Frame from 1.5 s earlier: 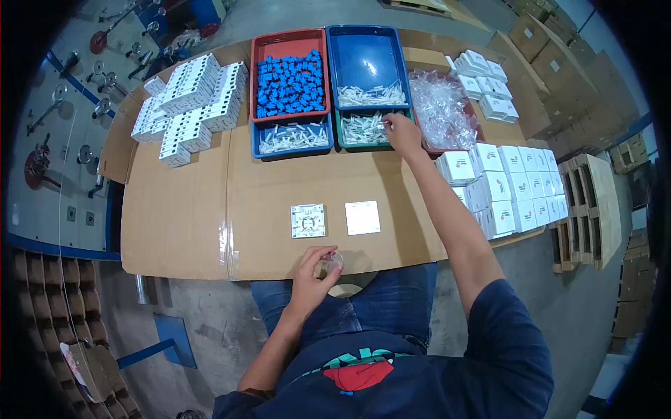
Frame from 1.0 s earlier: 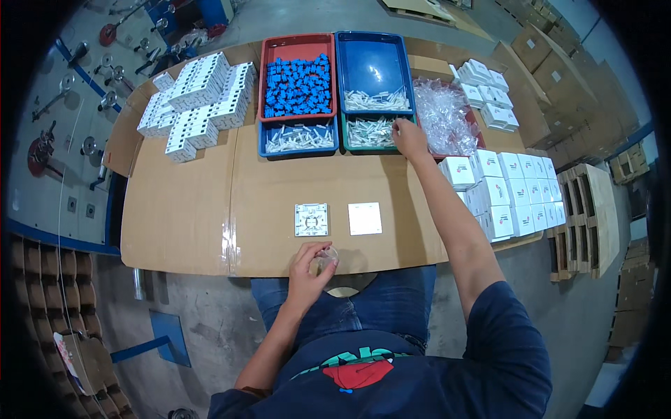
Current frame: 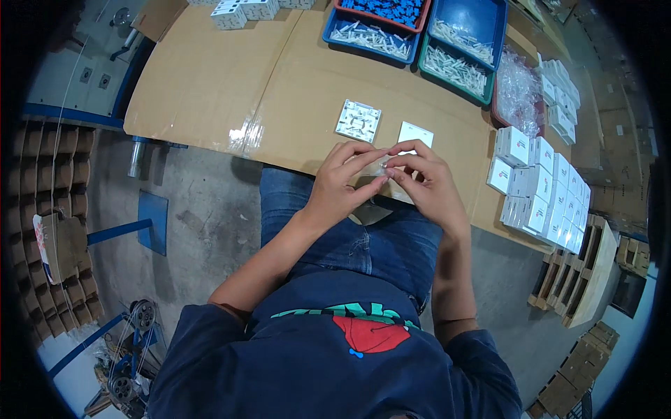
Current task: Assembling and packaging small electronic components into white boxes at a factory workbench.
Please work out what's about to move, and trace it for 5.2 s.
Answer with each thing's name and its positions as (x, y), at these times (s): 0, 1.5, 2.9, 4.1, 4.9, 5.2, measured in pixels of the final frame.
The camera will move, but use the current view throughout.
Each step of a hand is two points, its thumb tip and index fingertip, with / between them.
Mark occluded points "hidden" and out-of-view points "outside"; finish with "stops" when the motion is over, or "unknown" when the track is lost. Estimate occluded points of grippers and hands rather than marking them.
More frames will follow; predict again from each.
small clear plastic bag: (379, 168) (321, 127) (331, 125) (340, 123) (329, 129) (331, 129)
small white wall plug: hidden (392, 51) (397, 60) (367, 118) hidden hidden
left hand: (377, 180)/(384, 152) (332, 127)/(323, 109) (341, 129)/(332, 110) (345, 127)/(340, 110) (338, 133)/(331, 116) (339, 135)/(332, 116)
right hand: (394, 172)/(390, 164) (392, 55)/(392, 50) (389, 65)/(389, 56) (372, 117)/(371, 116) (480, 43)/(477, 39) (477, 45)/(475, 45)

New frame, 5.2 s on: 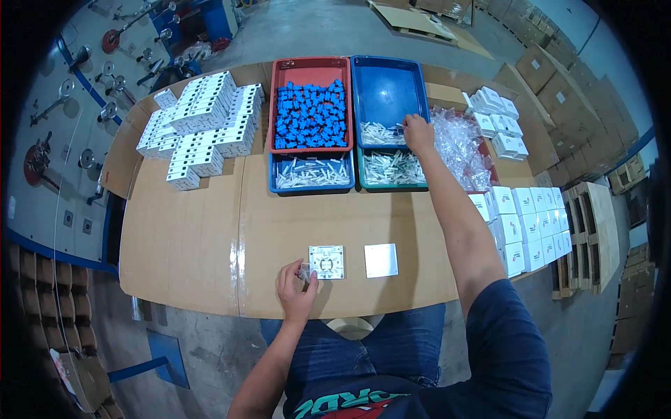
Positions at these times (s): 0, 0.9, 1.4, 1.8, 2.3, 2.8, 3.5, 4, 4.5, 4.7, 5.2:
small clear plastic bag: (305, 273) (309, 271) (310, 269) (305, 272) (300, 273) (292, 272) (298, 272) stops
small white wall plug: (403, 128) (319, 262) (322, 261) hidden hidden hidden hidden hidden hidden hidden hidden
small white wall plug: hidden hidden hidden hidden hidden hidden (403, 161) (395, 206) (307, 264) (309, 262) hidden
left hand: (314, 275)/(302, 262) (316, 273)/(306, 257) (318, 273)/(305, 258) (313, 273)/(302, 258) (293, 272)/(300, 251) (299, 272)/(289, 257) (306, 274)/(296, 259) (311, 270)/(299, 256) stops
right hand: (406, 125)/(405, 125) (324, 262)/(322, 255) (329, 260)/(329, 257) (341, 256)/(341, 254) (365, 247)/(364, 245) (402, 186)/(402, 184) (403, 164)/(405, 164) (387, 206)/(390, 202) (311, 263)/(312, 259) (314, 259)/(315, 256) (351, 186)/(350, 182)

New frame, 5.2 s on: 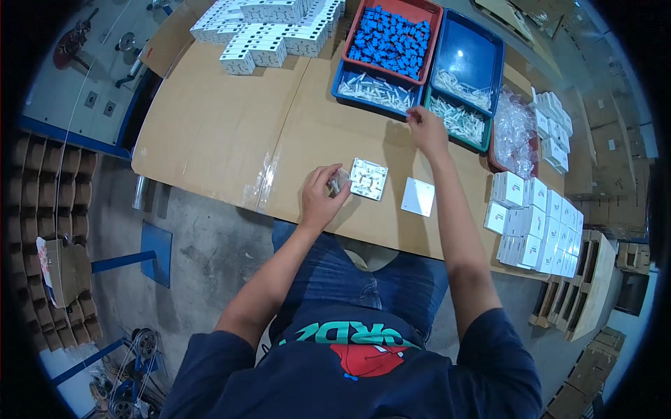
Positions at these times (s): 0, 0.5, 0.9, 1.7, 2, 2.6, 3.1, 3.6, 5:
small clear plastic bag: (338, 182) (338, 184) (338, 181) (337, 185) (363, 201) (388, 198) (396, 197) (395, 197) (394, 202)
small white wall plug: hidden hidden hidden (396, 193) (403, 197) (390, 206) hidden hidden hidden
left hand: (348, 184)/(339, 167) (348, 186)/(339, 169) (346, 183)/(339, 165) (352, 186)/(342, 166) (378, 204)/(369, 181) (381, 202)/(376, 181) (386, 207)/(387, 198) stops
right hand: (410, 117)/(409, 114) (390, 92)/(389, 91) (391, 90)/(391, 85) (392, 192)/(390, 189) (417, 189)/(409, 188) (391, 213)/(393, 201) (398, 211)/(398, 203) (403, 207)/(401, 200) (398, 208)/(393, 205)

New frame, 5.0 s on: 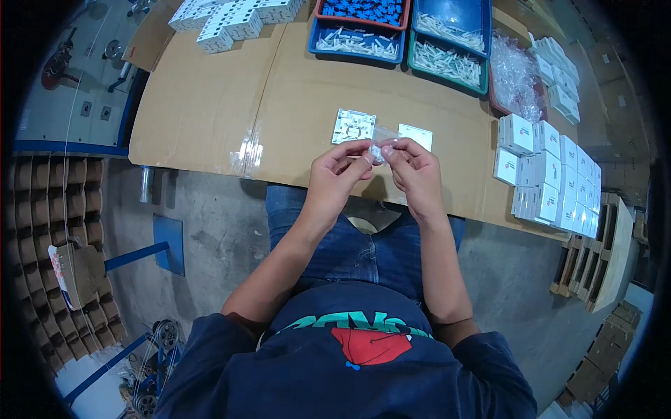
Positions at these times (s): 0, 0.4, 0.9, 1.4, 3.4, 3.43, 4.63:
left hand: (370, 157)/(372, 142) (366, 159)/(366, 148) (373, 163)/(372, 153) (369, 161)/(366, 145) (373, 160)/(373, 151) (375, 161)/(374, 152) (377, 168)/(373, 158)
right hand: (385, 152)/(381, 150) (375, 162)/(376, 153) (380, 164)/(382, 151) (386, 159)/(387, 154) (388, 161)/(389, 154) (388, 161)/(389, 154) (384, 166)/(385, 157)

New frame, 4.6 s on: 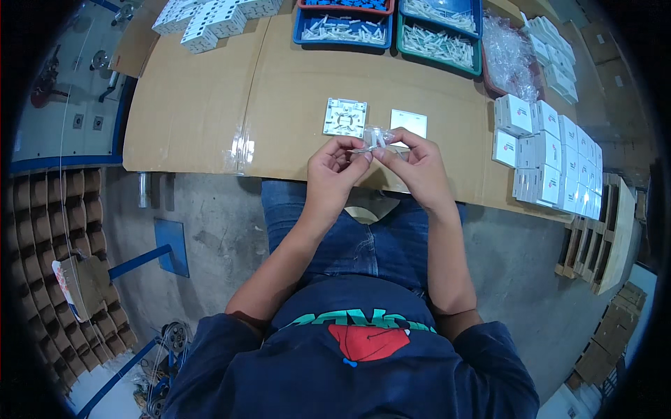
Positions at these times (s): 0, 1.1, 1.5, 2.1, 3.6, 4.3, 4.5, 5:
small clear plastic bag: (376, 140) (375, 146) (375, 150) (375, 151) (362, 144) (372, 144) (373, 144) (367, 145)
left hand: (370, 156)/(365, 146) (368, 157)/(363, 144) (364, 154)/(363, 145) (362, 152)/(363, 148) stops
right hand: (378, 154)/(378, 145) (376, 156)/(374, 136) (379, 155)/(377, 143) (380, 155)/(379, 146) (369, 145)/(367, 130) (380, 139)/(380, 132) (383, 138)/(383, 131) (378, 144)/(377, 134)

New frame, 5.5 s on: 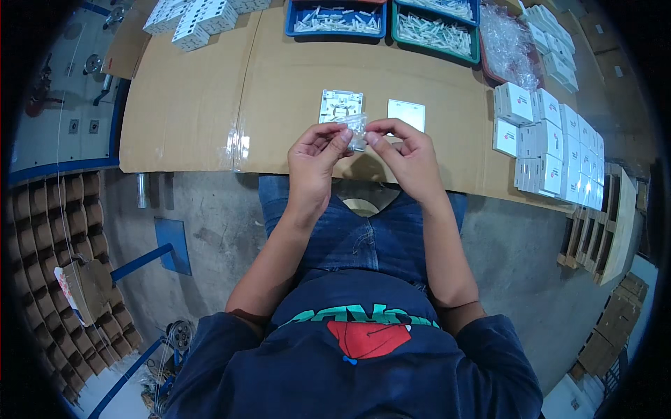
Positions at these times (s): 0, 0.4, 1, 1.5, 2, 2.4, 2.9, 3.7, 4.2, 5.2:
small clear plastic bag: (355, 131) (361, 126) (367, 131) (364, 137) (366, 136) (366, 137) (362, 135) (371, 139) (374, 137) (366, 140)
small metal screw: hidden hidden hidden hidden hidden hidden (408, 128) (394, 121) (387, 124) (369, 136)
left hand: (344, 135)/(346, 125) (350, 137)/(348, 124) (361, 145)/(358, 129) (345, 138)/(350, 131) (357, 141)/(361, 130) (359, 139)/(362, 132) (350, 135)/(356, 130) (357, 139)/(365, 132) (360, 140)/(364, 130) (355, 138)/(360, 128)
right hand: (368, 136)/(366, 128) (373, 134)/(371, 129) (374, 133)/(373, 122) (373, 137)/(370, 127) (374, 132)/(372, 124) (377, 131)/(374, 123) (415, 112)/(408, 102) (409, 117)/(408, 108) (397, 122)/(402, 111) (372, 143)/(378, 136)

